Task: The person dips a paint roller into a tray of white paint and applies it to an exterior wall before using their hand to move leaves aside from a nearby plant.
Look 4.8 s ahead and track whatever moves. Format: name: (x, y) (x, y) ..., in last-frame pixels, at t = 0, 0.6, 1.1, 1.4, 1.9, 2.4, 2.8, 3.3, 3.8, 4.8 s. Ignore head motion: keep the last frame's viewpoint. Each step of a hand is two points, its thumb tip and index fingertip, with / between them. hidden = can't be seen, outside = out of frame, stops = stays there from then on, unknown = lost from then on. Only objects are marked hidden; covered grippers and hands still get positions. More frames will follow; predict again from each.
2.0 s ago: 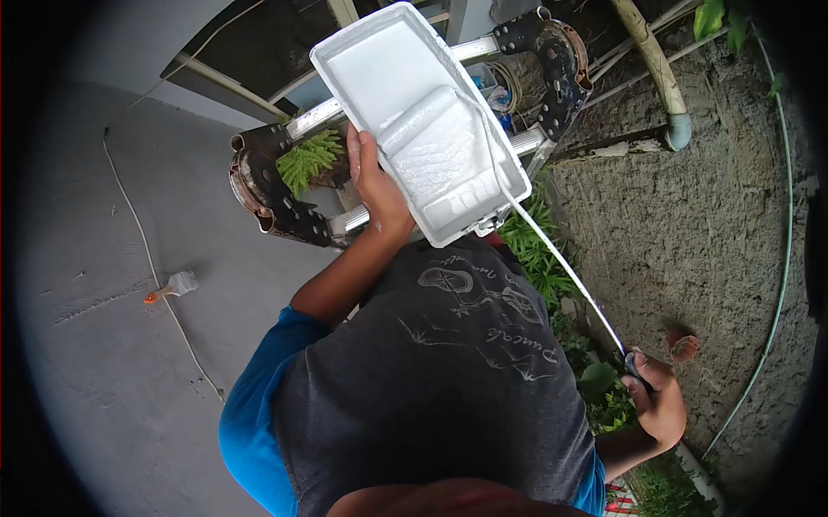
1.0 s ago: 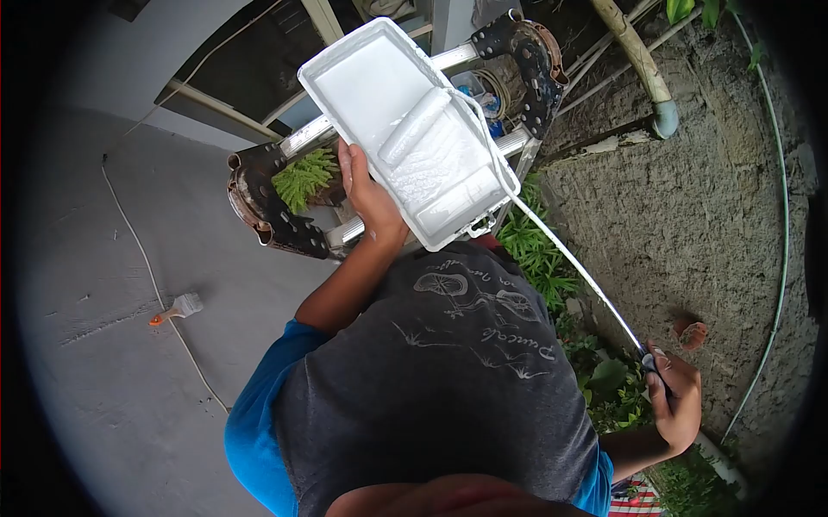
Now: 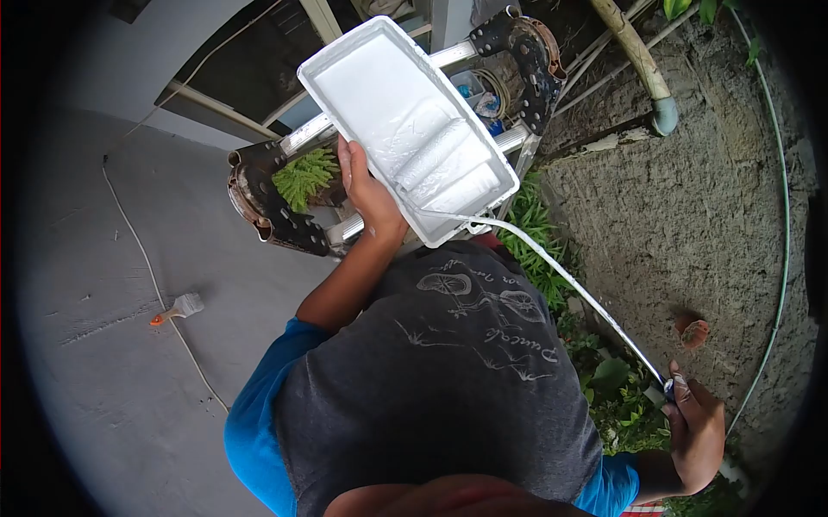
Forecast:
long-handled paint roller: (550, 261) (542, 249) (541, 236) (541, 228) (535, 218) (557, 215) (600, 204) (564, 240) (554, 237) hidden
right hand: (670, 410)/(677, 366) (657, 414)/(664, 375) (670, 390)/(674, 358) (668, 373)/(674, 346) (672, 351)/(676, 332) (704, 365)/(712, 333) (736, 378)/(751, 352) (705, 415)/(716, 358) (682, 416)/(685, 372) unknown

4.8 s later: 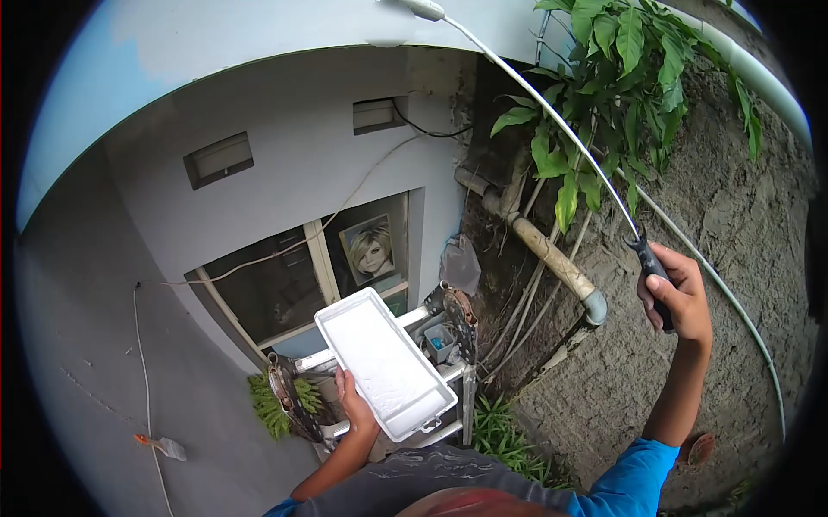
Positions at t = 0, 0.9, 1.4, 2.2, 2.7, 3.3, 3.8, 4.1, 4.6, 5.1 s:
long-handled paint roller: (563, 127) outside (538, 36) (518, 85) (540, 22) (505, 101) outside (504, 26) (507, 19) outside
right hand: (650, 279)/(639, 241) (561, 36)/(551, 24) (563, 122)/(561, 104) (538, 190)/(534, 182) (549, 67)/(543, 66) (528, 208)/(529, 195) (531, 22)/(529, 31) (517, 102)/(518, 106) (529, 107)/(526, 114) (519, 40)/(523, 59)

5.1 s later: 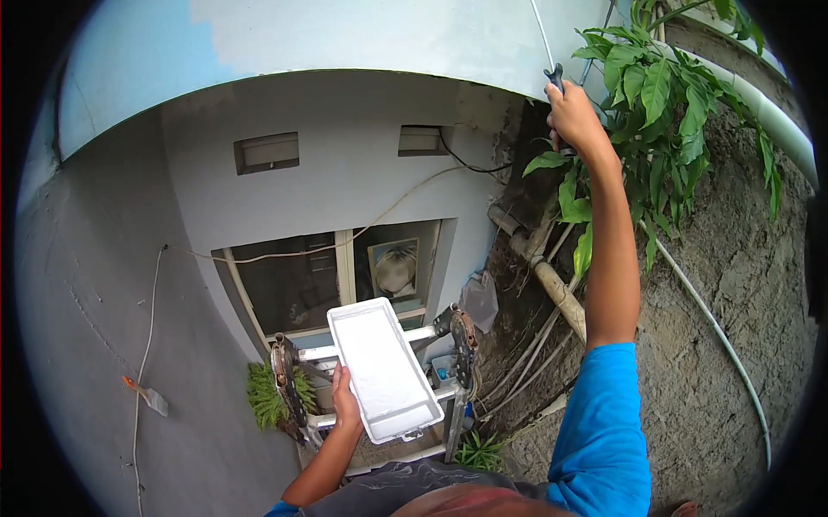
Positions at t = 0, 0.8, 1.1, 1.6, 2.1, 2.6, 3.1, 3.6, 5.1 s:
long-handled paint roller: (543, 34) (530, 12) (518, 67) (533, 33) (514, 52) (505, 47) (521, 20) (492, 114) (512, 124)
right hand: (548, 85)/(551, 103) (533, 63)/(534, 74) (525, 150)/(529, 164) (521, 50)/(526, 62) (518, 119)/(523, 133) (507, 112)/(513, 124) (515, 50)/(525, 62) (500, 232)/(509, 236) (515, 207)/(520, 211)

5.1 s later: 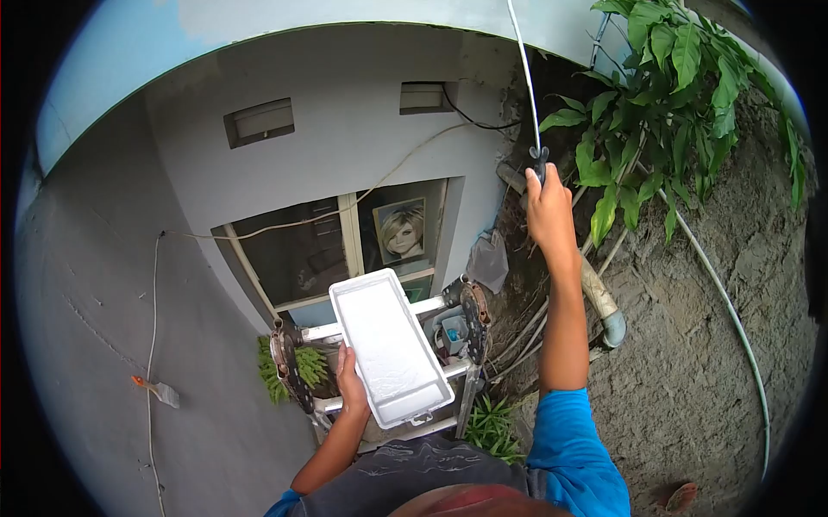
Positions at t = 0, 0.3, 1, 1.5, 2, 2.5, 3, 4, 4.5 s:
long-handled paint roller: (528, 78) (533, 55) (512, 162) (526, 188) (575, 74) (608, 0) outside outside outside
right hand: (533, 172)/(539, 175) (531, 114)/(537, 122) (511, 280)/(514, 282) (511, 310)/(505, 319) (580, 178)/(584, 158) (610, 22)/(603, 24) (630, 32)/(627, 44) (602, 19)/(597, 17) (585, 13)/(581, 13)

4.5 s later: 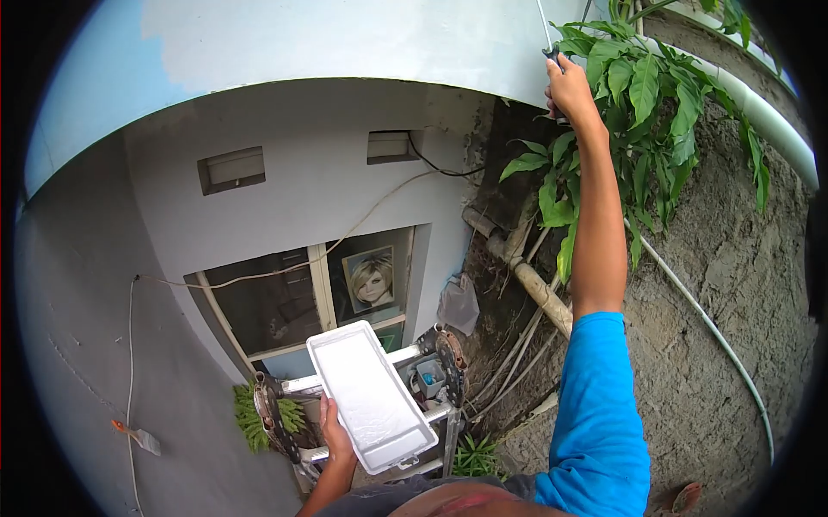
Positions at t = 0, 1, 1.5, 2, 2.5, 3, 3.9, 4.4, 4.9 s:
long-handled paint roller: (545, 26) (556, 25) (566, 31) (557, 33) (558, 58) (543, 86) (583, 40) (600, 14) (603, 56)
right hand: (547, 61)/(543, 60) (560, 58)/(558, 58) (576, 71)/(571, 70) (559, 65)/(559, 62) (562, 105)/(562, 95) (545, 155)/(551, 138) (596, 91)/(597, 84) (592, 10)/(598, 7) (613, 97)/(618, 101)

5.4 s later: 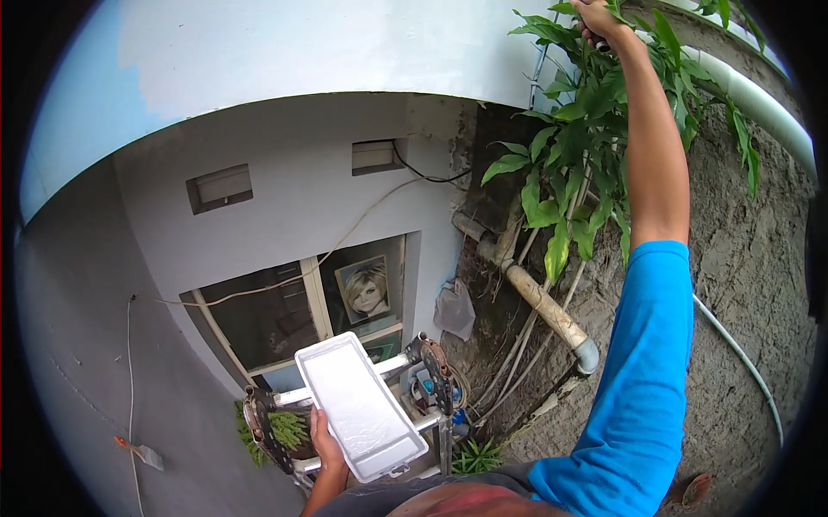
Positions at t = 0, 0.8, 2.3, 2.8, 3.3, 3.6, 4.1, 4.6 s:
long-handled paint roller: (589, 19) (555, 41) (447, 269) (421, 265) (413, 266) (423, 268) (434, 277) (436, 267)
right hand: (579, 0)/(579, 20) (545, 7)/(543, 33) (443, 385)/(460, 364) (441, 385)/(455, 353) (442, 385)/(455, 352) (442, 383)/(458, 351) stops

